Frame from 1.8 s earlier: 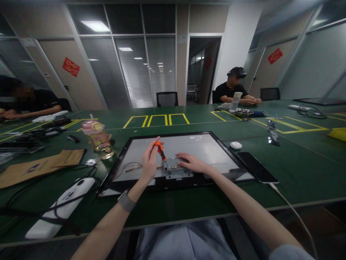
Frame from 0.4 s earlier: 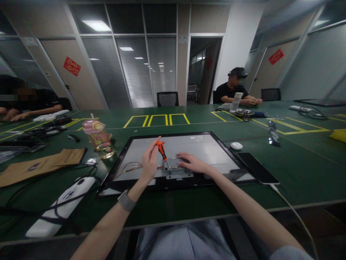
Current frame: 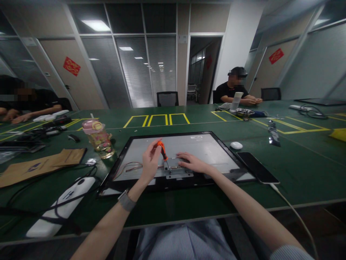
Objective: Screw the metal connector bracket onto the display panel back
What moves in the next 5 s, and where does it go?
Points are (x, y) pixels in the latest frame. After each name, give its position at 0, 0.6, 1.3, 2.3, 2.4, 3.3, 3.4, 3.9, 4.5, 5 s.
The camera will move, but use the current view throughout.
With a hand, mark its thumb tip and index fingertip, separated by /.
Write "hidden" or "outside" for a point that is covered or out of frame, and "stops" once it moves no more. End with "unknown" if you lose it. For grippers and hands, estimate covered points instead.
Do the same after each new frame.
orange and black screwdriver: (164, 155) (164, 157) (164, 156) (164, 156) (164, 157) (165, 156) (164, 154) (172, 157) (182, 159) (185, 155)
left hand: (160, 147)/(161, 139) (163, 148)/(162, 142) (161, 147)/(163, 140) (162, 147)/(163, 142) (163, 147)/(163, 142) (163, 151)/(162, 139) (162, 150)/(159, 139) (170, 152)/(166, 146) (181, 158)/(182, 149) (186, 150)/(188, 141)
right hand: (178, 163)/(175, 158) (178, 163)/(175, 158) (178, 163)/(175, 158) (183, 158)/(180, 156) stops

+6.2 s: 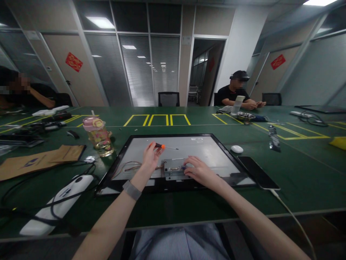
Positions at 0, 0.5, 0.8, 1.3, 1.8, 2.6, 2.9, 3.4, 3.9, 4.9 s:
orange and black screwdriver: (162, 147) (162, 147) (163, 147) (166, 148) (176, 155) (180, 157) (185, 158) (184, 160) stops
left hand: (156, 142)/(155, 144) (156, 143)/(156, 143) (157, 140)/(156, 141) (161, 140)/(159, 136) (173, 147)/(172, 139) (179, 151)/(178, 142) (185, 157)/(188, 148) (182, 154)/(186, 148) stops
right hand: (187, 173)/(185, 176) (188, 173)/(187, 175) (191, 174)/(188, 176) (197, 176)/(187, 176) (196, 159)/(188, 159) (182, 156)/(179, 155) (181, 158)/(178, 156) stops

